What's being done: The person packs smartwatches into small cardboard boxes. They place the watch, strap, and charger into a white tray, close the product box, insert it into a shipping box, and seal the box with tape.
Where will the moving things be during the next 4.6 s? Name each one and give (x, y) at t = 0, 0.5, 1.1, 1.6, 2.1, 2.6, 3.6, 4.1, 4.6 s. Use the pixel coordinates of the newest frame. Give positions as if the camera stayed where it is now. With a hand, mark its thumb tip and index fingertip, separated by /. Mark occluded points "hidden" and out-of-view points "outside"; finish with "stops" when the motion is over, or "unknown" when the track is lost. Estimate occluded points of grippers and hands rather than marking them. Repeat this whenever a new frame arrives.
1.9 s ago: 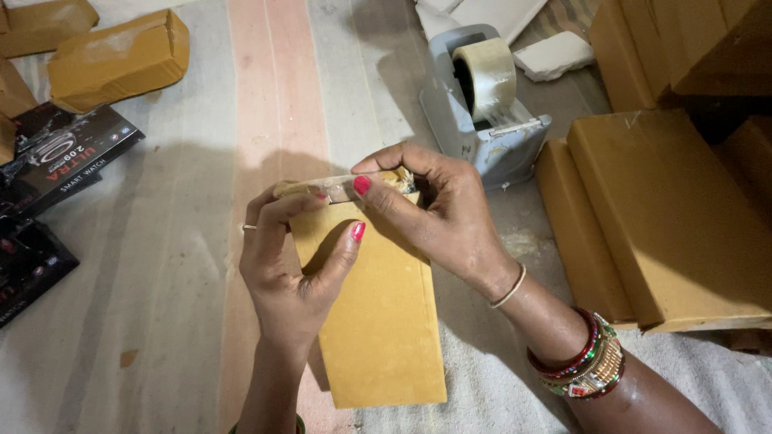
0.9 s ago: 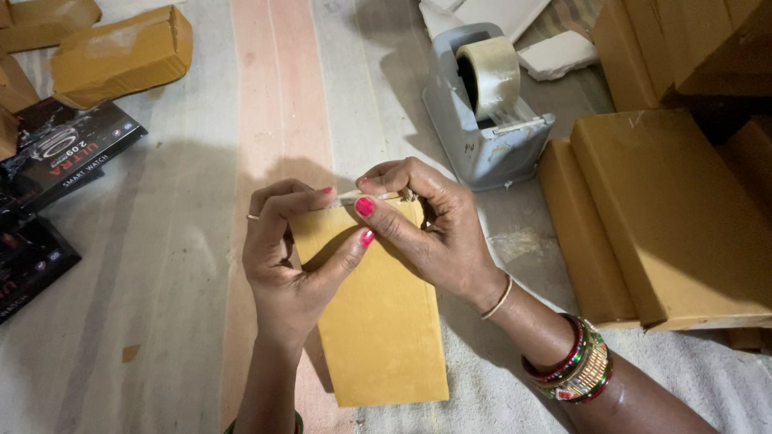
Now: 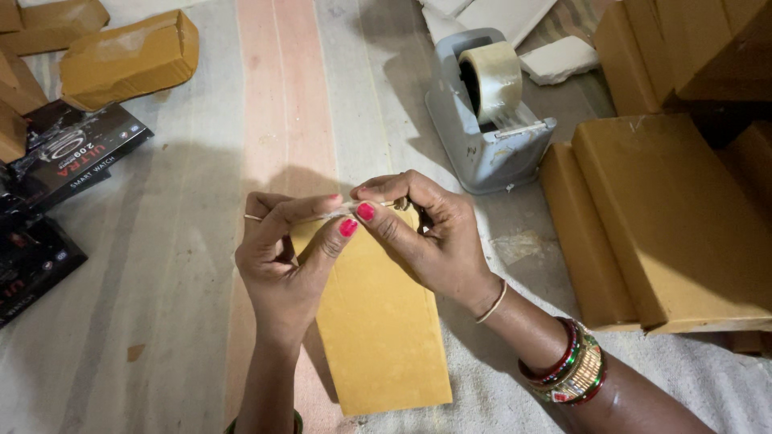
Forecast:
strip of clear tape: hidden hidden hidden hidden hidden hidden (508, 123) (500, 147) (496, 160)
right hand: (367, 215)/(366, 201) (379, 209)/(367, 199) (421, 187)/(399, 155) (470, 184)/(546, 98) (469, 160)/(586, 87) (486, 136)/(539, 126) (524, 123)/(528, 132) (510, 156)/(499, 169) (495, 161)/(498, 165)

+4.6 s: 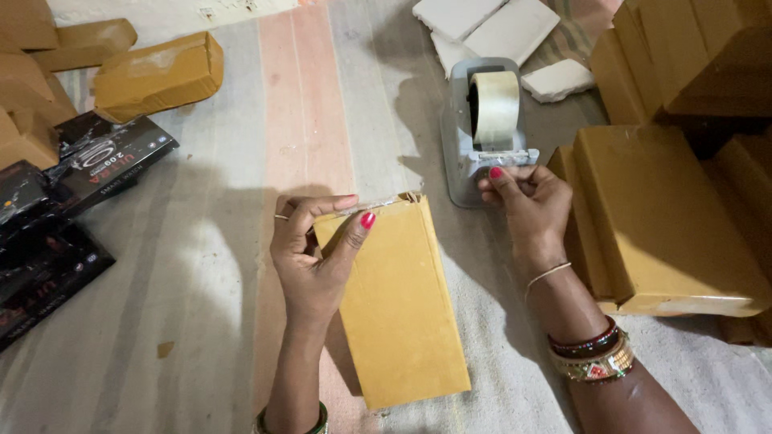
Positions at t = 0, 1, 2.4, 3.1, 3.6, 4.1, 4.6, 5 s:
small brown cardboard shipping box: (396, 299) (390, 304) (385, 300) (402, 308) (407, 308) (395, 310) (396, 314) (395, 218)
strip of clear tape: (498, 169) (480, 207) (344, 212) (389, 215) (397, 214) (372, 217) (375, 222) (434, 133)
left hand: (367, 219)/(351, 207) (375, 223)/(354, 202) (325, 206)/(313, 182) (365, 209)/(363, 207) (367, 210)/(363, 215) (358, 214)/(352, 216) (363, 220)/(357, 220) (372, 267)/(368, 227)
right hand: (497, 170)/(500, 173) (481, 193)/(474, 183) (367, 219)/(351, 200) (413, 210)/(394, 201) (428, 211)/(408, 209) (377, 211)/(376, 212) (385, 219)/(386, 221) (462, 141)/(447, 140)

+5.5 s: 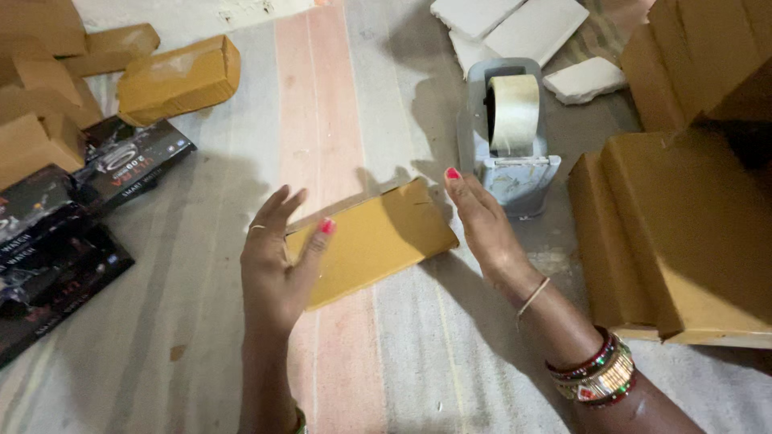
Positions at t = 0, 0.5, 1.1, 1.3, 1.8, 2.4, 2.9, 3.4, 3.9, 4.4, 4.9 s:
small brown cardboard shipping box: (372, 241) (363, 247) (367, 248) (361, 249) (367, 222) (389, 291) (387, 297) (389, 294) (367, 219) (382, 234) (379, 236)
left hand: (325, 227)/(305, 200) (287, 214)/(291, 199) (370, 234)/(319, 203) (325, 220)/(287, 200) (203, 245)/(223, 222) (286, 221)/(301, 219) (293, 223)/(309, 226) (289, 230)/(283, 244) (243, 231)/(270, 238) (293, 224)/(281, 212) (322, 227)/(314, 232)
right hand: (460, 185)/(457, 179) (410, 213)/(429, 178) (392, 241)/(427, 188) (394, 237)/(428, 183) (444, 211)/(452, 141) (432, 202)/(420, 205) (413, 210)/(415, 217) (429, 228)/(458, 213) (434, 197)/(453, 153) (430, 206)/(455, 181) (398, 224)/(447, 185)

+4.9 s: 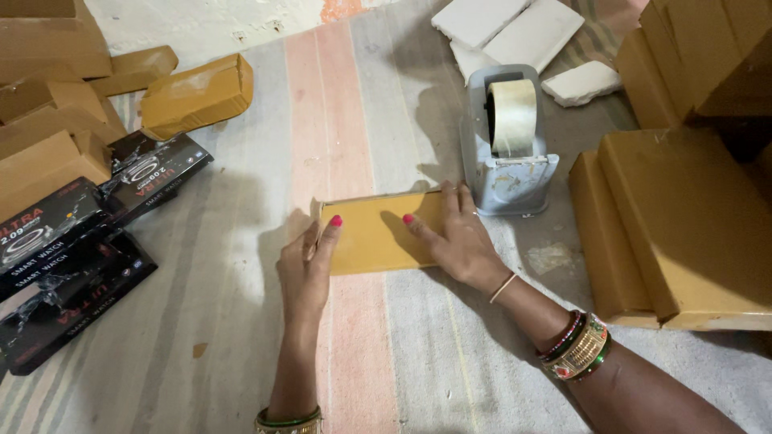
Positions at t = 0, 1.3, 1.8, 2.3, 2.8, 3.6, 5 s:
small brown cardboard shipping box: (388, 231) (379, 244) (385, 248) (376, 273) (383, 303) hidden hidden
black smartwatch box: (152, 172) (152, 172) (152, 172) (152, 172) (152, 172) (152, 172) (189, 170)
left hand: (334, 223)/(327, 230) (327, 228)/(313, 231) (285, 238)/(310, 245) (348, 231)/(318, 214) (284, 235)/(298, 226) (294, 228)/(296, 220) (222, 170)/(231, 181)
right hand: (407, 218)/(453, 181) (424, 194)/(436, 176) (494, 166)/(471, 185) (392, 250)/(411, 193) (430, 328)/(403, 232) unknown

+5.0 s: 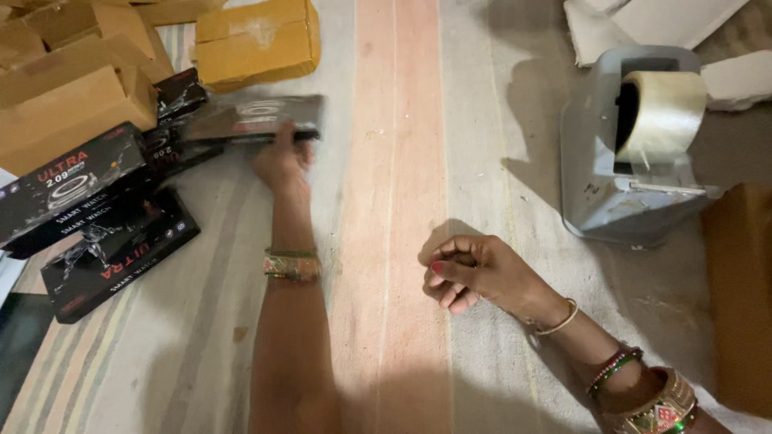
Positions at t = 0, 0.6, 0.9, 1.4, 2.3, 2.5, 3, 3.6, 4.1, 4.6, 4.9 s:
black smartwatch box: (256, 119) (370, 117) stops
black smartwatch box: (82, 219) (82, 219) (96, 196) (337, 175) (407, 159) (408, 161) (430, 146) (424, 87) stops
black smartwatch box (lid): (70, 183) (70, 183) (85, 164) (341, 147) (424, 158) (439, 158) (496, 118) (457, 199) (469, 209) (461, 202) (468, 198)
white plastic tray: hidden hidden hidden hidden hidden hidden hidden hidden (450, 228) (441, 217) (435, 215)
left hand: (288, 117)/(295, 131) (220, 143)/(232, 152) (136, 133)/(170, 133) (366, 163)/(394, 177) (411, 172)/(392, 166) (421, 173)/(416, 191) (458, 210)/(462, 219) (440, 217)/(449, 204) (448, 225)/(453, 189) (452, 215)/(463, 182) (445, 215)/(449, 179)
right hand: (437, 262)/(432, 264) (455, 244)/(445, 239) (457, 246)/(447, 241) (473, 206)/(472, 194) (468, 208)/(492, 171) (451, 228)/(500, 170) (526, 183)/(527, 153) (490, 282)/(489, 200) (497, 281)/(488, 212) (495, 277)/(478, 205) (503, 275)/(480, 197)

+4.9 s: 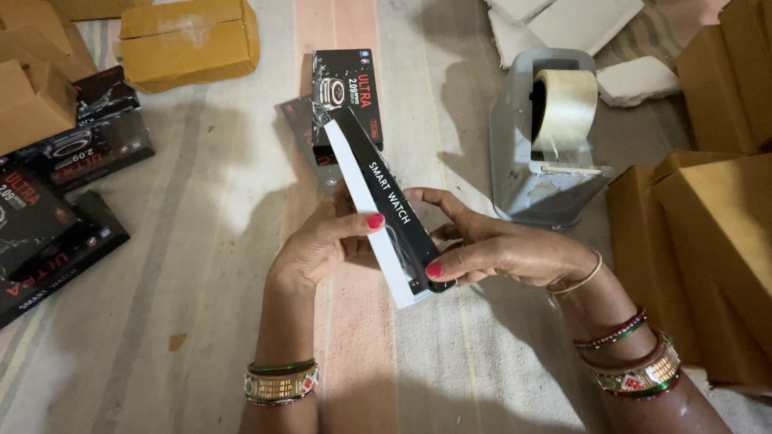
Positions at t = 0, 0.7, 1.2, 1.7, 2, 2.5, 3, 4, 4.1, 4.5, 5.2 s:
black smartwatch box (lid): (393, 199) (439, 150) stops
white plastic tray: (368, 219) (383, 223) (328, 212) (333, 215) (335, 195) (368, 206) (291, 194) (363, 215) (370, 218) (312, 200) (348, 200)
long orange watch strap: hidden hidden (405, 251) (401, 241) (444, 153) (389, 191) (319, 185) (390, 221) (402, 253) (360, 222) (397, 218)
short orange watch strap with buckle: hidden hidden (393, 228) (393, 228) (393, 228) (393, 228) (393, 228) (408, 199) (397, 211) (333, 185) (369, 187)
smartwatch body in white wrap: hidden (420, 173) (431, 179) (443, 184) (450, 188) (450, 188) (450, 188) (450, 188) (450, 188) (450, 188) (398, 184)
left hand: (375, 218)/(380, 184) (417, 220)/(358, 160) (343, 213)/(343, 169) (283, 171)/(358, 147) (286, 178)/(328, 133) (320, 182)/(369, 139) (227, 175)/(282, 129) (314, 173)/(344, 151) (321, 171)/(340, 157) (253, 172)/(306, 134) (291, 173)/(325, 138)
right hand: (432, 269)/(409, 198) (434, 207)/(466, 144) (444, 208)/(440, 192) (420, 224)/(408, 213) (471, 175)/(475, 168) (413, 209)/(414, 194) (426, 211)/(414, 202) (414, 191)/(420, 160) (403, 206)/(405, 171) (418, 221)/(409, 213) (420, 208)/(422, 198)

